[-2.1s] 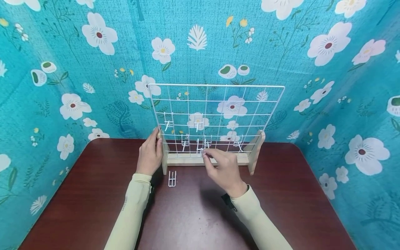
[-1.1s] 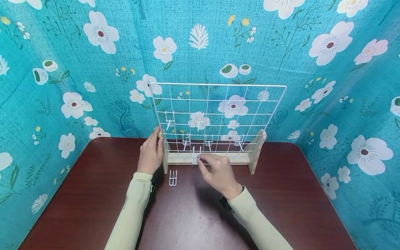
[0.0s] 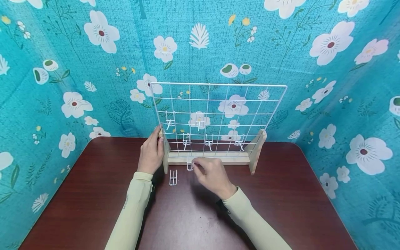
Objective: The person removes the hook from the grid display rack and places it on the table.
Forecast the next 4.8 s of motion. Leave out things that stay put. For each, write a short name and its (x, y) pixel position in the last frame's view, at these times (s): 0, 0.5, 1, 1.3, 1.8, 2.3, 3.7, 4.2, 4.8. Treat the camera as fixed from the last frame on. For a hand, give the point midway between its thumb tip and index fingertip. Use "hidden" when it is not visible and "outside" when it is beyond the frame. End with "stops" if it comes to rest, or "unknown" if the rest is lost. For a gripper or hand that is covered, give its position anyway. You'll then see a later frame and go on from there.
white wire hook: (190, 164) (188, 168) (189, 170) (188, 173) (189, 175) stops
right hand: (196, 165) (193, 168) (192, 170) (190, 171) (191, 172) (189, 173) (189, 173) (190, 172) (191, 169)

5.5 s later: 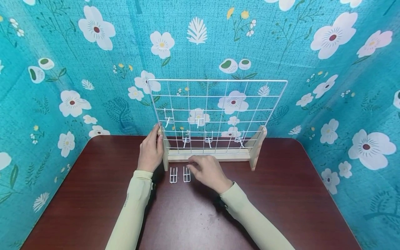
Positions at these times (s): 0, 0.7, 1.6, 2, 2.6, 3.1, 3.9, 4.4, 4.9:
right hand: (190, 165) (190, 164) (195, 158) (195, 156) (196, 156) (196, 154) (198, 151) stops

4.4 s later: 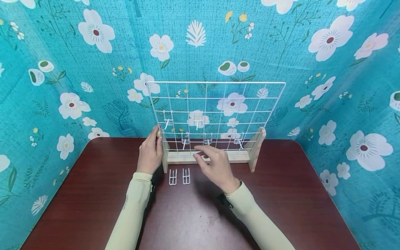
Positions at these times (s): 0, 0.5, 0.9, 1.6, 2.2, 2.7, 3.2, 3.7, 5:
right hand: (197, 151) (198, 151) (198, 149) (198, 148) (201, 143) (201, 142) (202, 141) (204, 135) (204, 129)

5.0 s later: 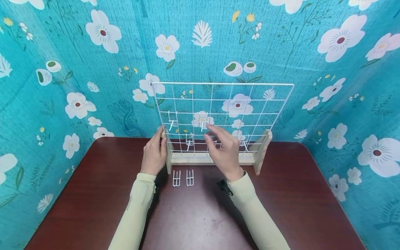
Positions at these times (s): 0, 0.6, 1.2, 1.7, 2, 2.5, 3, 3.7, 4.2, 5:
white wire hook: (204, 122) (204, 122) (204, 122) (204, 121) (205, 120) (205, 120) (206, 121) (205, 125) (203, 130) (199, 143)
right hand: (209, 130) (206, 129) (203, 129) (203, 128) (204, 128) (206, 127) (208, 128) (206, 135) (207, 140) (203, 154)

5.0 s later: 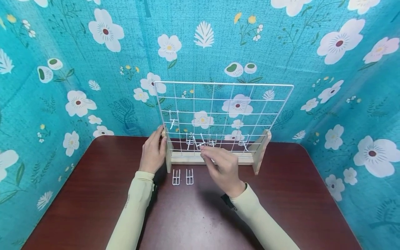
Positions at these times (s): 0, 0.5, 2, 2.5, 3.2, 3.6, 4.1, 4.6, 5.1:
white wire hook: (200, 142) (200, 152) (199, 159) (198, 162) (199, 164) (200, 165) (200, 167) (200, 169) (200, 171)
right hand: (204, 153) (204, 161) (204, 165) (203, 166) (204, 167) (203, 167) (203, 169) stops

